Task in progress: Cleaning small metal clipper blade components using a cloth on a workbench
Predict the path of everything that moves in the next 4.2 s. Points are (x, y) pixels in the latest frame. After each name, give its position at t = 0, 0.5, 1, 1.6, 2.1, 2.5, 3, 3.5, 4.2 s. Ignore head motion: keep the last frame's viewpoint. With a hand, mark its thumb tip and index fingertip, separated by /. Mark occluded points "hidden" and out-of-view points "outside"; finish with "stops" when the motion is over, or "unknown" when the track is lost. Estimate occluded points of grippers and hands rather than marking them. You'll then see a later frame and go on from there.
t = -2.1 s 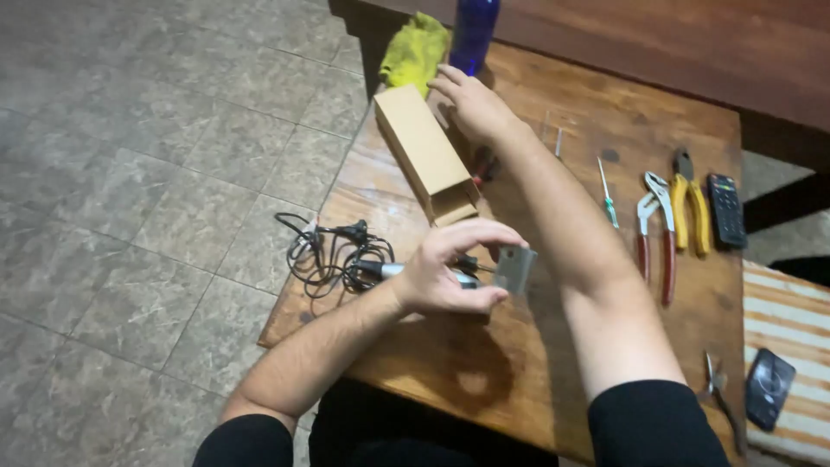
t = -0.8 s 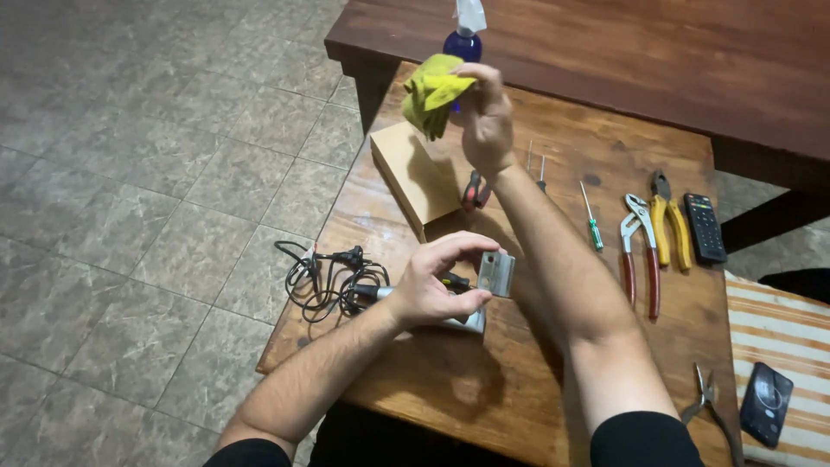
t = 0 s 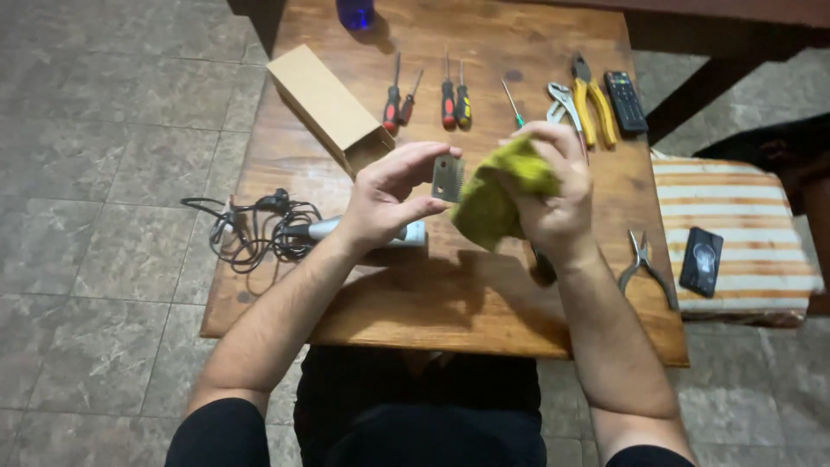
metal clipper blade: (447, 178) (450, 184) (448, 183) (457, 169) (433, 157) (443, 159) (446, 177) stops
yellow-green cloth: (503, 189) (471, 227) (469, 225) (452, 245) (462, 201) (448, 200) (501, 180) (484, 184) (457, 209)
left hand: (449, 203)/(445, 146) (454, 210)/(450, 157) (450, 208)/(450, 160) (433, 177)/(435, 161) (422, 163)/(417, 160) (432, 176)/(426, 173) (434, 177)/(434, 169) (448, 172)/(442, 150) (448, 203)/(451, 157)
right hand: (495, 165)/(506, 146) (482, 184)/(449, 173) (488, 174)/(456, 178) (442, 192)/(423, 202) (472, 164)/(465, 150) (447, 167)/(440, 172) (517, 138)/(518, 126) (497, 164)/(497, 132) (461, 181)/(454, 174)

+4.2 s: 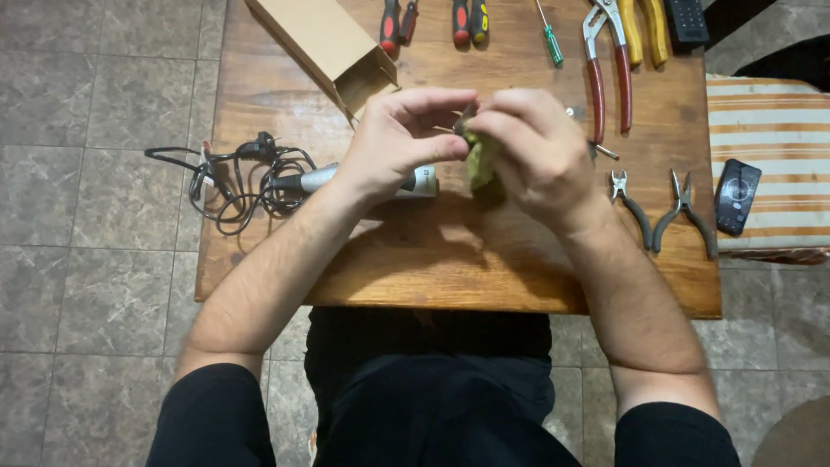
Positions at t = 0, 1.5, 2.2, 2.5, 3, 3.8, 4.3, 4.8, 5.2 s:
metal clipper blade: (466, 119) (460, 135) (457, 127) (462, 132) (463, 120) (459, 125) (458, 120) (461, 116) (465, 123)
yellow-green cloth: (481, 163) (469, 168) (474, 174) (469, 165) (479, 152) (477, 159) (499, 156) (474, 158) (480, 160)
left hand: (467, 153)/(471, 96) (466, 154)/(467, 98) (462, 148)/(461, 97) (464, 150)/(464, 97) (465, 141)/(465, 86) (465, 143)/(461, 87) (452, 136)/(457, 78) (466, 140)/(465, 83) (464, 143)/(465, 89)
right hand: (485, 127)/(476, 118) (488, 120)/(475, 122) (479, 136)/(464, 128) (484, 121)/(475, 118) (503, 109)/(486, 105) (481, 116)/(475, 116) (519, 102)/(506, 97) (486, 114)/(475, 109) (501, 114)/(490, 110)

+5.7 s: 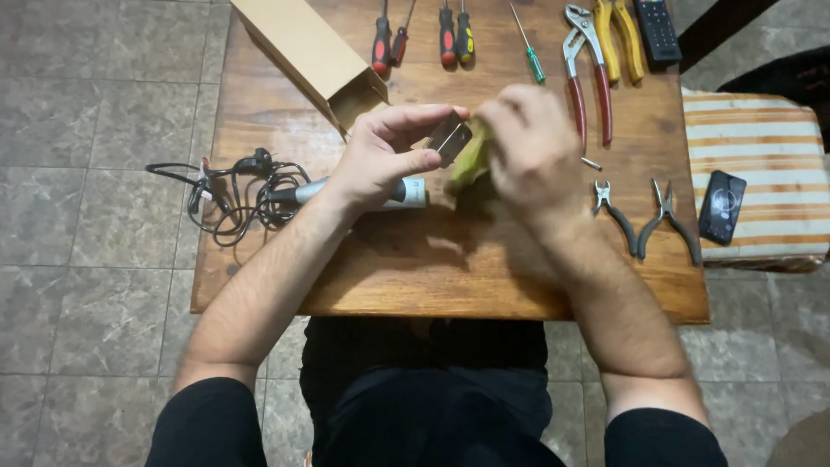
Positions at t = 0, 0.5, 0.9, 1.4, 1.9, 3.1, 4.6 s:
yellow-green cloth: (469, 165) (470, 181) (484, 160) (441, 181) (452, 178) (488, 159) (458, 154)
left hand: (440, 161)/(449, 109) (444, 157)/(451, 108) (443, 154)/(453, 102) (438, 152)/(445, 97) (451, 152)/(453, 111) (429, 113)/(444, 108) (436, 123)/(437, 119)
right hand: (495, 113)/(485, 108) (469, 124)/(465, 124) (506, 118)/(495, 104) (447, 153)/(442, 141) (454, 141)/(447, 138) (500, 106)/(494, 97) (455, 118)/(457, 114)

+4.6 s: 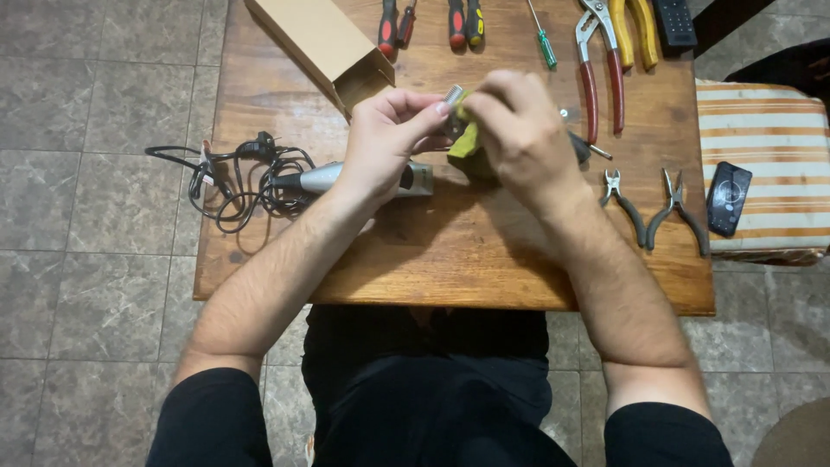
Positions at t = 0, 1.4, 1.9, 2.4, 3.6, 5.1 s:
yellow-green cloth: (468, 140) (464, 142) (506, 136) (486, 160) (463, 161) (505, 143)
left hand: (446, 108)/(446, 103) (441, 102)/(437, 105) (434, 98)/(435, 96) (445, 106)/(444, 96) (448, 116)/(455, 98) (423, 86)/(448, 67)
right hand: (467, 103)/(468, 99) (468, 96)/(465, 100) (531, 81)/(522, 67) (489, 114)/(479, 99) (465, 119)/(459, 109) (518, 95)/(508, 75)

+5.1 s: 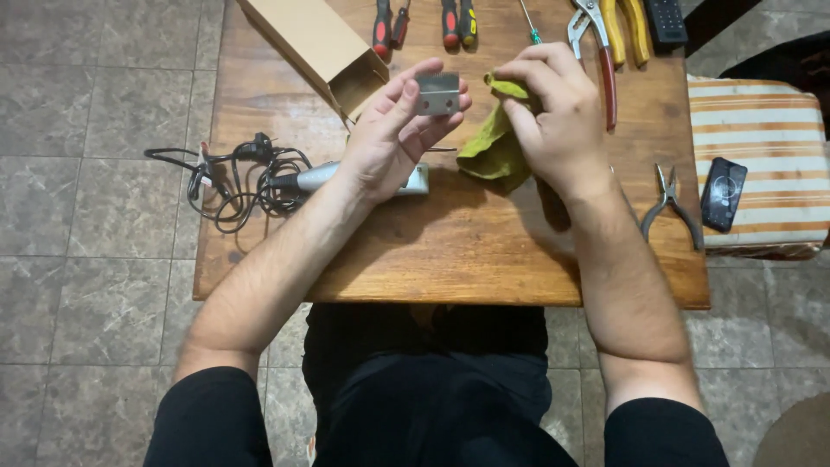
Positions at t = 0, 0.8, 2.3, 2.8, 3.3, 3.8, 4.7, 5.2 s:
yellow-green cloth: (497, 140) (472, 147) (482, 148) (488, 144) stops
black remote control: (665, 18) (665, 18) (667, 1) (661, 1) outside outside stops
left hand: (414, 85)/(439, 66) (422, 98)/(443, 74) (454, 130)/(463, 132) stops
right hand: (509, 93)/(498, 72) (468, 128)/(462, 102) (644, 7)/outside (647, 5)/outside outside (656, 7)/outside stops

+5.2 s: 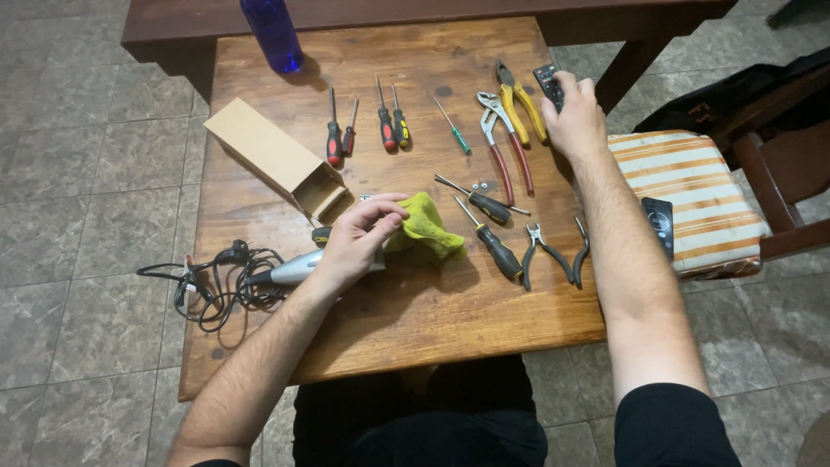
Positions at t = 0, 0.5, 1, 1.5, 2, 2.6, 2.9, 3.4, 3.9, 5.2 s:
metal clipper blade: hidden hidden hidden hidden hidden hidden hidden hidden (385, 211) (361, 196)
yellow-green cloth: (427, 226) (427, 226) (426, 225) (427, 226) (424, 227) (425, 226) (426, 227) (421, 213) (407, 217) (439, 202)
black remote control: (555, 91) (554, 91) (556, 93) (557, 104) (556, 111) (555, 116) (553, 118) (546, 129) stops
left hand: (399, 217)/(407, 217) (398, 217)/(406, 217) (398, 216)/(406, 218) (397, 217)/(407, 219) (400, 215)/(406, 211) (400, 214)/(405, 209) (402, 221)/(406, 216) (403, 218)/(387, 187) (387, 213)/(373, 191) (341, 205)/(349, 176)
right hand: (544, 99)/(553, 77) (545, 99)/(554, 78) (545, 100)/(555, 80) (548, 110)/(561, 91) (542, 121)/(563, 102) (546, 122)/(559, 104) (549, 113)/(568, 91) (439, 222)/(414, 166) (419, 202)/(389, 183) (464, 187)/(434, 157)

